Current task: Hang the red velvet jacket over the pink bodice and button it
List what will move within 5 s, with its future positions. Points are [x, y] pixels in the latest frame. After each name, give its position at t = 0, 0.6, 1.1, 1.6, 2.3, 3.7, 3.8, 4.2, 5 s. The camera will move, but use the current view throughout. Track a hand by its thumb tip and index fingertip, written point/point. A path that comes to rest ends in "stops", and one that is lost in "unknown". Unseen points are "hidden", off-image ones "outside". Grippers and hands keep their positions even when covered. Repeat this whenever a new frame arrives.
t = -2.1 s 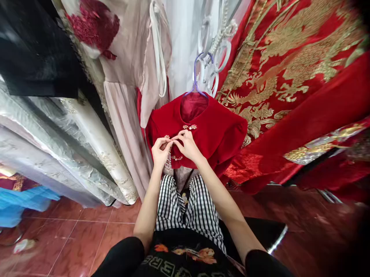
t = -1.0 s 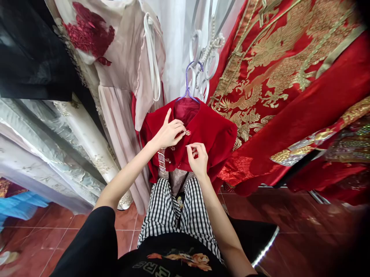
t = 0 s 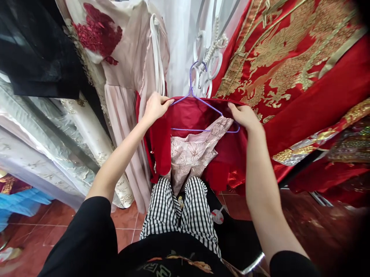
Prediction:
red velvet jacket: [194, 123] [112, 141] [182, 206] [189, 205] stops
pink embroidered bodice: [191, 154] [183, 156] [186, 155] [186, 155] [184, 153] [200, 157] [200, 156] [198, 154] [197, 154]
left hand: [171, 100]/[167, 107] [69, 146]/[74, 141] [176, 185]/[182, 177] [153, 117]/[157, 111] [156, 116]/[158, 115] [180, 107]/[176, 112] stops
right hand: [223, 106]/[226, 115] [211, 109]/[210, 107] [210, 109]/[208, 108] [218, 113]/[216, 115] [222, 117]/[218, 119] [276, 132]/[269, 139] [275, 126]/[268, 134] [269, 115]/[264, 123] [263, 109]/[257, 117]

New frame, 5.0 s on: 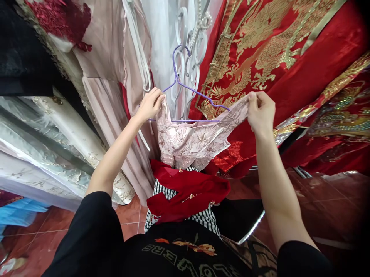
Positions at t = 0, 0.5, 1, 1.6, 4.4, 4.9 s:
red velvet jacket: [187, 192] [187, 192] [187, 192] [187, 192] hidden [211, 146]
pink embroidered bodice: [190, 143] [183, 143] [174, 142] stops
left hand: [165, 97]/[163, 101] [162, 96]/[161, 103] [117, 118]/[120, 121] [121, 114]/[125, 115] [170, 83]/[162, 89] [169, 85]/[163, 95]
right hand: [250, 93]/[245, 101] [209, 101]/[209, 103] [207, 100]/[206, 102] [207, 101]/[205, 103] unknown

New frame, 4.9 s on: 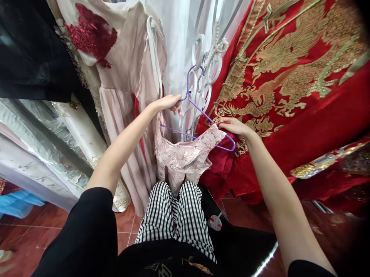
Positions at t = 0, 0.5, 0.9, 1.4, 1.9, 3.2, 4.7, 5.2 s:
red velvet jacket: [220, 165] [190, 129] [186, 126] [191, 123] [192, 128] [190, 137] [191, 142] [191, 141]
left hand: [184, 99]/[176, 108] [187, 102]/[186, 112] [181, 100]/[183, 99] [156, 103]/[159, 95] [138, 116]/[140, 107] unknown

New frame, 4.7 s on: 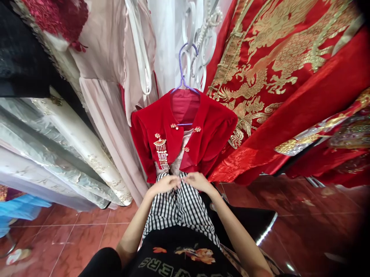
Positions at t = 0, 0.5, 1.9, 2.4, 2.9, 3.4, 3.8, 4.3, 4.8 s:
left hand: [181, 181]/[181, 182] [176, 132]/[170, 125] [177, 131]/[175, 125] [177, 131]/[175, 132] [178, 129]/[178, 127] [174, 128]/[174, 128] [175, 128]/[175, 127] [178, 130]/[178, 127] [176, 128]/[179, 127]

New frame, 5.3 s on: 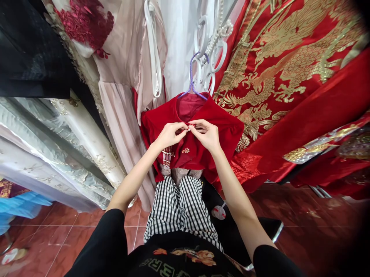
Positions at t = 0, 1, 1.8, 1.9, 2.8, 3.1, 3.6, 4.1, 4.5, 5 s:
left hand: [187, 131]/[188, 131] [189, 152]/[191, 148] [165, 140]/[163, 141] [166, 140]/[164, 141] [166, 142]/[166, 140] [167, 141]/[168, 139] [171, 141]/[169, 138] [172, 142]/[171, 140] [176, 150]/[170, 147] [184, 163]/[178, 153]
right hand: [190, 127]/[189, 123] [190, 161]/[194, 156] [189, 157]/[198, 147] [188, 156]/[202, 140] [183, 156]/[182, 152] [176, 144]/[174, 140] [172, 140]/[171, 138] [174, 140]/[172, 135] [176, 144]/[177, 140] [188, 164]/[189, 163]

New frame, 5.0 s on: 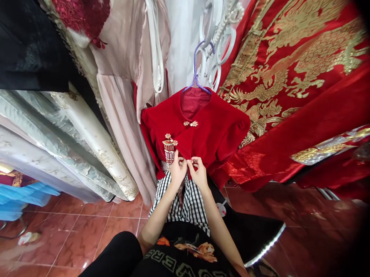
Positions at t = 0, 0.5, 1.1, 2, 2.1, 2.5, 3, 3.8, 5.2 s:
left hand: [186, 160]/[180, 149] [174, 155]/[161, 147] [172, 155]/[170, 156] [172, 154]/[172, 154] [170, 154]/[172, 155] [175, 158]/[174, 155] [175, 157]/[174, 156] [164, 156]/[166, 154] [167, 140]/[167, 139]
right hand: [189, 161]/[191, 159] [190, 161]/[192, 160] [185, 161]/[181, 154] [178, 159]/[176, 156] [178, 159]/[176, 155] [177, 157]/[176, 154] [177, 156]/[176, 153] [206, 155]/[206, 154] [184, 163]/[186, 159]

